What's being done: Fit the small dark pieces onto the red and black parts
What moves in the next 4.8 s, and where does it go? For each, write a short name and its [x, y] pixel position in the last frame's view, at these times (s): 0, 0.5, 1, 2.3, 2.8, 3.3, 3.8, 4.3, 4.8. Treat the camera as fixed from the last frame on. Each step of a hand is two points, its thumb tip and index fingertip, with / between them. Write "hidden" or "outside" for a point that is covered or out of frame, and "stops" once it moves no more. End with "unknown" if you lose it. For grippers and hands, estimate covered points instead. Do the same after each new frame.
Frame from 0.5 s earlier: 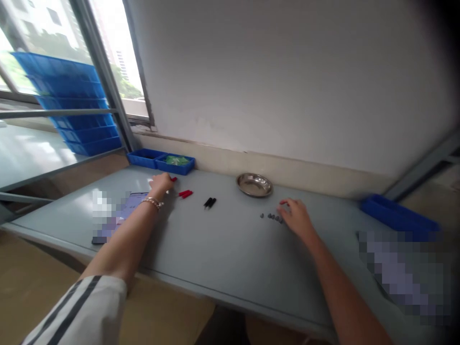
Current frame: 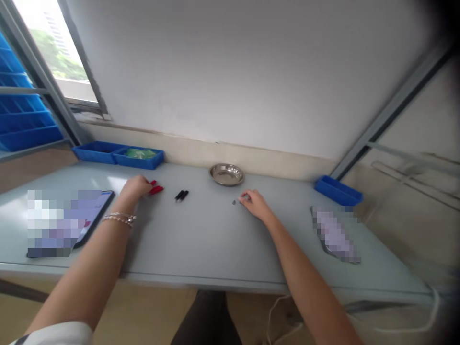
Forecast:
black cylindrical part: [184, 196] [184, 196] [184, 196] [184, 196] [185, 195] [187, 195] [212, 199] [223, 202] [221, 203]
small dark piece: hidden hidden hidden [249, 204] [250, 204] [250, 204] [233, 200] [230, 201] [228, 203]
left hand: [154, 187]/[149, 189] [159, 183]/[150, 185] [162, 190]/[155, 183] [166, 190]/[162, 184] [187, 197]/[185, 194] [184, 198]/[183, 195] [209, 204]/[208, 199] [220, 208]/[221, 203] [221, 208]/[222, 203]
right hand: [240, 199]/[241, 197] [240, 199]/[241, 198] [239, 200]/[240, 198] [241, 208]/[241, 203] [247, 208]/[247, 207] [248, 208]/[250, 209] [231, 202]/[234, 202] [228, 201]/[231, 199] [226, 205]/[229, 203]

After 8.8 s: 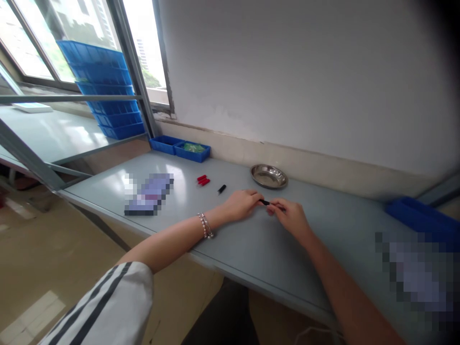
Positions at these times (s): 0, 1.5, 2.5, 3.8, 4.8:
black cylindrical part: [264, 202] [264, 202] [196, 172] [179, 164] [179, 164]
black cylindrical part: [222, 188] [222, 188] [222, 188] [262, 200] [262, 199]
small dark piece: [270, 204] [268, 204] hidden [184, 163] [184, 163]
small dark piece: hidden hidden [289, 207] [269, 201] [269, 201]
left hand: [262, 204]/[263, 201] [265, 205]/[266, 203] [198, 172]/[196, 171] [262, 204]/[264, 200] unknown
right hand: [269, 206]/[268, 208] [269, 206]/[272, 217] [287, 210]/[287, 208] [269, 203]/[271, 202] [267, 205]/[269, 200]

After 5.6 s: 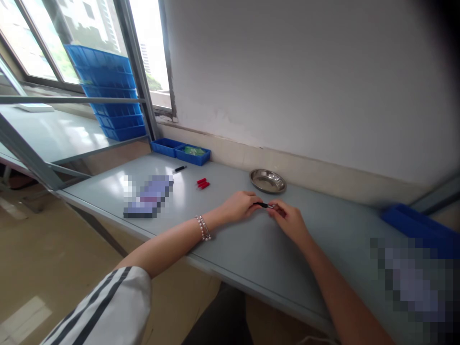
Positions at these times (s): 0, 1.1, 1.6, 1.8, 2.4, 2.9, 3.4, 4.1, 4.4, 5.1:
black cylindrical part: [262, 204] [201, 155] [179, 168] [181, 170] [182, 168] [193, 176] [196, 177] [199, 175] [196, 175] hidden
left hand: [263, 208]/[264, 206] [203, 160]/[199, 160] [182, 168]/[178, 167] [185, 166]/[180, 168] [183, 172]/[181, 169] [191, 179]/[194, 176] [198, 179]/[198, 179] [203, 177]/[200, 176] [197, 173]/[196, 173] [211, 189]/[207, 187]
right hand: [269, 209]/[267, 209] [272, 207]/[272, 210] [274, 206]/[274, 210] [275, 206]/[274, 209] [279, 207]/[278, 211] [280, 207]/[279, 210] [283, 208]/[282, 210] [281, 213]/[281, 214] [282, 215]/[282, 215] [284, 209]/[284, 209]

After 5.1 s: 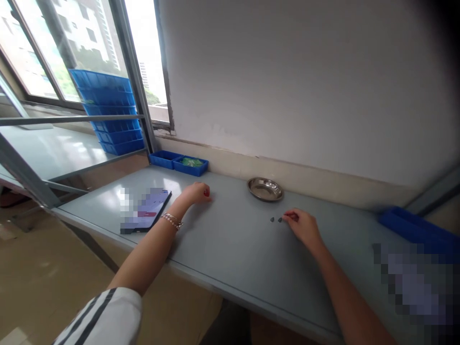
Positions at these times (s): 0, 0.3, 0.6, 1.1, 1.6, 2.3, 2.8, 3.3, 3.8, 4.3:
red cylindrical part: [202, 193] [203, 193] [205, 192] [255, 211] [263, 215] [262, 216] [264, 216] [263, 215] [262, 217] [222, 174]
small dark piece: [285, 216] [285, 214] [285, 214] [272, 212] [270, 215] [268, 217] [270, 217] [269, 216] [268, 218] [229, 171]
left hand: [210, 200]/[206, 197] [208, 200]/[206, 197] [205, 200]/[202, 194] [247, 214]/[246, 210] [262, 219]/[261, 217] [263, 219]/[261, 218] [263, 217]/[262, 217] [263, 218]/[262, 217] [263, 219]/[263, 219] [224, 177]/[222, 177]
right hand: [284, 217]/[284, 217] [284, 216]/[284, 217] [283, 214]/[284, 217] [273, 213]/[273, 214] [269, 217]/[270, 216] [268, 217]/[268, 220] [269, 215]/[269, 225] [269, 218]/[270, 223] [268, 219]/[269, 226] [273, 215]/[272, 216]

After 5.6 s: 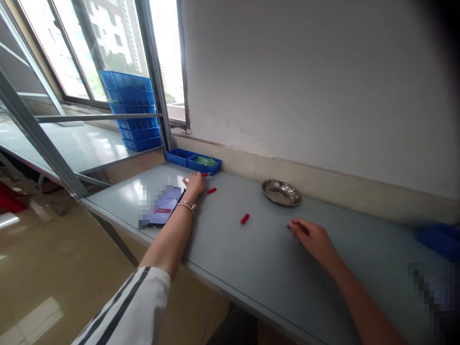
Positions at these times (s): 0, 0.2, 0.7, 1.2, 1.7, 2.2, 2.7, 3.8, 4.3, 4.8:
red cylindrical part: [203, 175] [203, 170] [212, 181] [204, 184] [210, 192] [217, 201] [231, 212] stops
red cylindrical part: [212, 191] [212, 191] [212, 191] [212, 191] [217, 196] [233, 210] hidden [241, 216] stops
red cylindrical part: [245, 219] [245, 219] [245, 219] [245, 219] [245, 219] [245, 219] hidden [281, 228] [280, 224] [280, 224]
black cylindrical part: hidden hidden hidden [208, 189] [212, 194] [228, 208] hidden [237, 215] stops
black cylindrical part: hidden hidden hidden [206, 187] [209, 193] [220, 205] hidden [229, 218] stops
small dark piece: [208, 173] [207, 167] [217, 182] hidden hidden hidden hidden hidden hidden hidden
small dark piece: hidden hidden hidden [297, 227] [296, 227] [295, 227] [295, 221] [286, 226] stops
left hand: [203, 178]/[203, 177] [201, 174]/[201, 173] [211, 182]/[210, 183] [204, 184]/[202, 185] [213, 190]/[209, 190] [224, 196]/[219, 196] [250, 222]/[247, 216] [280, 233]/[273, 228] [279, 228]/[273, 225] [278, 226]/[274, 225]

